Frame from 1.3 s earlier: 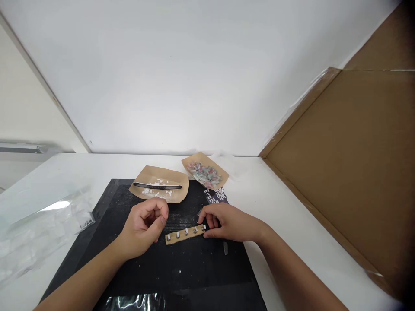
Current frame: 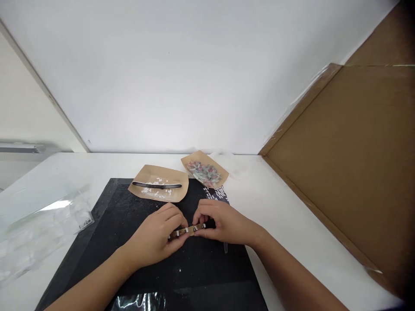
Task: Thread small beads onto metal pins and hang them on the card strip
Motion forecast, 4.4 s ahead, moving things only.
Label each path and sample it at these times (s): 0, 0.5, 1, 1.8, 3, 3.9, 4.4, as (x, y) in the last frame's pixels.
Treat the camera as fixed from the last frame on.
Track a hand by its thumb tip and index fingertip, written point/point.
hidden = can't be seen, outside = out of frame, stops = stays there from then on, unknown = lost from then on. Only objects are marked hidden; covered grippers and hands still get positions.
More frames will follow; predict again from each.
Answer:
left hand: (187, 233)/(186, 232) (186, 231)/(187, 234) (186, 231)/(186, 231) (184, 232)/(186, 231) (185, 226)/(185, 222) (187, 226)/(190, 226) (184, 225)/(190, 226)
right hand: (197, 234)/(197, 226) (198, 230)/(199, 231) (200, 227)/(203, 231) (198, 233)/(198, 226) (189, 232)/(189, 234) (193, 224)/(194, 235) (193, 224)/(192, 237)

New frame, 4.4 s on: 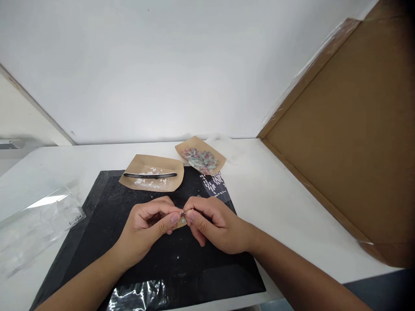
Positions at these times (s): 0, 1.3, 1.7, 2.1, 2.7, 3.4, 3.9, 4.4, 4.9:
clear plastic nail tip: (223, 235) (223, 235) (223, 235) (223, 235) hidden hidden hidden (223, 235) (219, 224)
small metal pin with white top: (183, 214) (182, 216) (183, 206) (186, 197) (186, 204) (182, 220) stops
left hand: (178, 216)/(183, 216) (167, 198)/(170, 198) (143, 172)/(144, 173) (145, 170)/(147, 169) (144, 175)/(144, 172) (156, 199)/(159, 201) (158, 202)/(161, 203) (151, 193)/(158, 189) (152, 196)/(160, 189)
right hand: (187, 214)/(187, 227) (184, 216)/(174, 218) (188, 206)/(180, 208) (186, 197)/(180, 199) (185, 206)/(186, 208) (181, 224)/(183, 222) (184, 228)/(185, 219) (225, 234)/(216, 233) (224, 222)/(222, 227)

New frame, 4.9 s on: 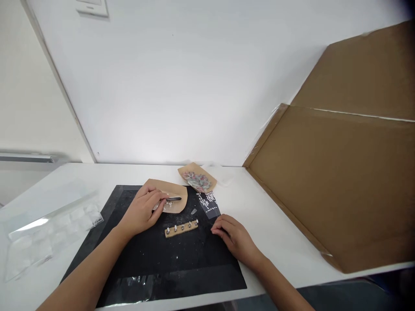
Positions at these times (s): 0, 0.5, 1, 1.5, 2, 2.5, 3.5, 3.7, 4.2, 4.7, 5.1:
black nail file: (169, 199) (169, 199) (169, 199) (169, 199) (166, 197) (169, 189) (173, 195) (173, 196) (171, 194) stops
clear plastic nail tip: (212, 231) (178, 217) (183, 211) (184, 208) (191, 196) (189, 196) (179, 190) (179, 189) (173, 196) (177, 187) (172, 194)
left hand: (164, 203)/(170, 198) (183, 224)/(187, 220) (179, 220)/(186, 218) (172, 209)/(179, 203) (163, 199)/(166, 198) (166, 192)/(168, 190) (174, 195)/(175, 209) (175, 195)/(178, 208) (172, 194)/(170, 209) (170, 198)/(167, 210) (168, 198)/(163, 210)
right hand: (215, 227)/(214, 234) (178, 220)/(180, 208) (182, 229)/(183, 216) (186, 209)/(186, 212) (192, 198)/(188, 194) (191, 197)/(191, 201) (183, 191)/(183, 194) (184, 190)/(183, 192) (177, 194)/(179, 199) (179, 189)/(181, 195) (176, 191)/(180, 198)

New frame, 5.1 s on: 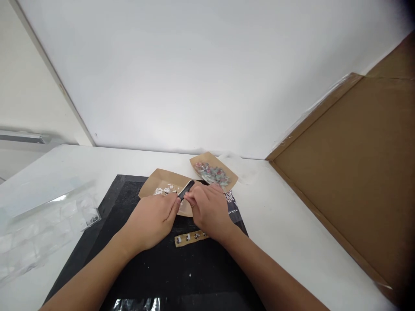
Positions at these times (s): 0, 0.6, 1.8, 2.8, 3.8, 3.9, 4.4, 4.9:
clear plastic nail tip: (185, 196) (186, 194) (195, 188) (194, 188) (190, 193) (191, 187) (188, 188) (185, 196)
left hand: (179, 198)/(172, 212) (179, 197)/(171, 212) (182, 197)/(177, 208) (174, 206)/(175, 208) (174, 205)/(175, 207) stops
right hand: (190, 190)/(194, 199) (188, 189)/(193, 198) (196, 189)/(198, 193) (198, 186)/(198, 192) (193, 189)/(196, 196) (193, 188)/(195, 196) (192, 187)/(193, 195) (189, 190)/(191, 197)

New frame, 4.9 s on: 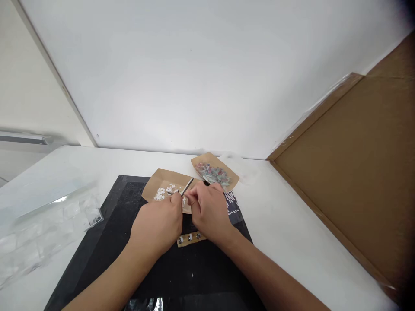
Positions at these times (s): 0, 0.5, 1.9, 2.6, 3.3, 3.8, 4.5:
black nail file: (183, 192) (184, 192) (187, 191) (169, 178) (170, 182) (172, 186) (169, 190)
clear plastic nail tip: (186, 195) (185, 197) (191, 192) (200, 185) (196, 190) (191, 195) (194, 199)
left hand: (173, 205)/(173, 208) (173, 206)/(174, 208) (179, 201)/(176, 206) (167, 185)/(164, 182) (165, 186)/(166, 174) (167, 189)/(170, 176) (192, 204)/(196, 206)
right hand: (191, 189)/(193, 196) (191, 191)/(193, 197) (195, 191)/(195, 198) (203, 184)/(206, 187) (199, 188)/(203, 192) (193, 194)/(198, 199) (199, 198)/(204, 207)

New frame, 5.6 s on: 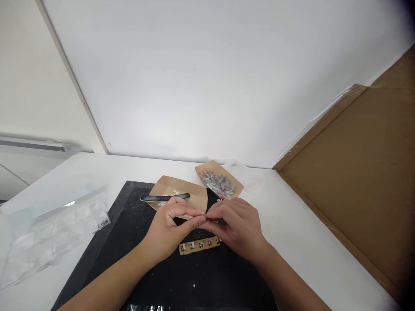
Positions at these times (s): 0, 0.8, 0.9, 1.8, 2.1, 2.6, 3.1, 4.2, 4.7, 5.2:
clear plastic nail tip: (205, 217) hidden hidden (190, 263) (190, 263) (196, 256) (211, 226) (206, 222) (206, 225) (204, 228)
left hand: (203, 217)/(205, 214) (196, 219)/(197, 211) (191, 214)/(192, 205) (183, 205)/(183, 198) (184, 206)/(185, 198) (187, 211)/(191, 210) (207, 228)/(213, 219) (209, 221)/(200, 220) (209, 224)/(201, 223) (204, 231)/(205, 232)
right hand: (201, 221)/(209, 220) (207, 230)/(205, 220) (208, 232)/(205, 222) (191, 278)/(201, 266) (191, 271)/(200, 267) (199, 256)/(201, 256) (214, 227)/(215, 218) (207, 236)/(201, 218) (209, 229)/(204, 225) (209, 227)/(206, 230)

